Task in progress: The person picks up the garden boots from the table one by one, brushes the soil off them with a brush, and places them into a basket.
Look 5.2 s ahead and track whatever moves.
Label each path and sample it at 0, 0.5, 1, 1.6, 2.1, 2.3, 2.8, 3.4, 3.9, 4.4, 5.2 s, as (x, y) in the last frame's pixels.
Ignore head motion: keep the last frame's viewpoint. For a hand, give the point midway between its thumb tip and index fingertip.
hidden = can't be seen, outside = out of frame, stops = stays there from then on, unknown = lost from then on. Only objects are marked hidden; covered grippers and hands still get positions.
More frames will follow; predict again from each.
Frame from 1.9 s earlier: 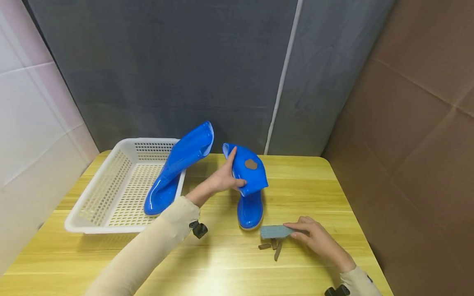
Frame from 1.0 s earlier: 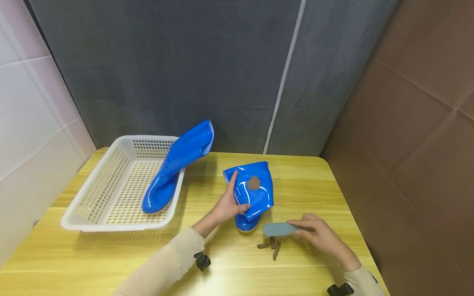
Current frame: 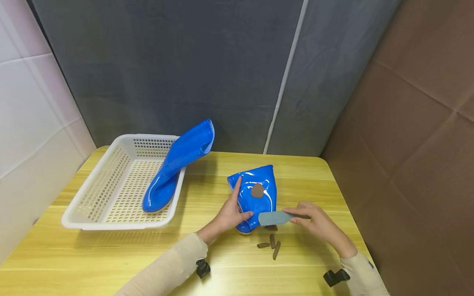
gray-blue scrub brush: (281, 217) (272, 192) (270, 180) (270, 188) (273, 196) (274, 200) (275, 205) (274, 196) (271, 182) (272, 190) (275, 205)
right hand: (276, 214) (267, 191) (264, 180) (264, 186) (267, 194) (268, 198) (269, 203) (270, 194) (265, 180) (266, 187) (269, 201)

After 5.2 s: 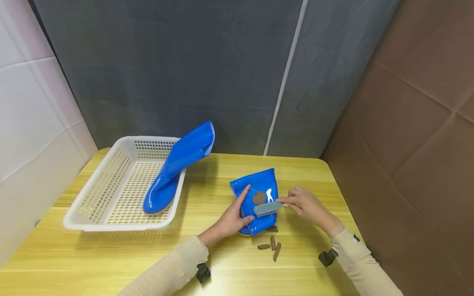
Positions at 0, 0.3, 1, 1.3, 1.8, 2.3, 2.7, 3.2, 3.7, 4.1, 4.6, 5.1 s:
gray-blue scrub brush: (276, 206) (275, 206) (269, 191) (272, 196) (274, 201) (276, 211) (276, 204) (274, 185) (274, 196) (276, 201) (276, 215) (275, 189)
right hand: (269, 202) (268, 201) (263, 187) (266, 194) (267, 199) (270, 207) (270, 200) (269, 183) (268, 194) (270, 200) (270, 212) (271, 189)

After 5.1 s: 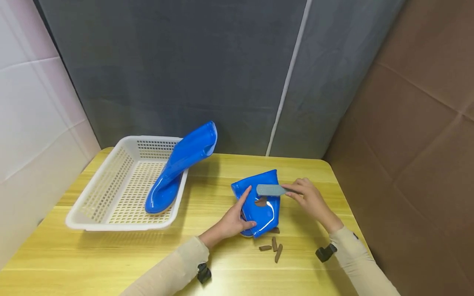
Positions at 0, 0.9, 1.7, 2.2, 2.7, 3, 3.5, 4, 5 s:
blue rubber boot: (258, 203) (260, 204) (259, 203) (259, 203) (260, 204) (260, 203) (260, 203) (258, 199) (255, 190)
gray-blue scrub brush: (278, 190) (277, 212) (280, 218) (279, 200) (278, 209) (279, 217) (283, 230) (286, 240) (287, 239)
brown clump of soil: (261, 202) (261, 202) (261, 202) (261, 202) (266, 222) (268, 227) (268, 243) (270, 245) (271, 247)
right hand: (273, 190) (271, 208) (275, 214) (274, 199) (271, 206) (273, 215) (277, 226) (280, 235) (281, 233)

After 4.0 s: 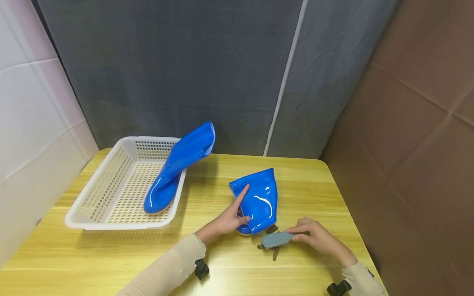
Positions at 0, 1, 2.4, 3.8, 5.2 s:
blue rubber boot: (256, 198) (252, 189) (257, 179) (260, 182) (260, 183)

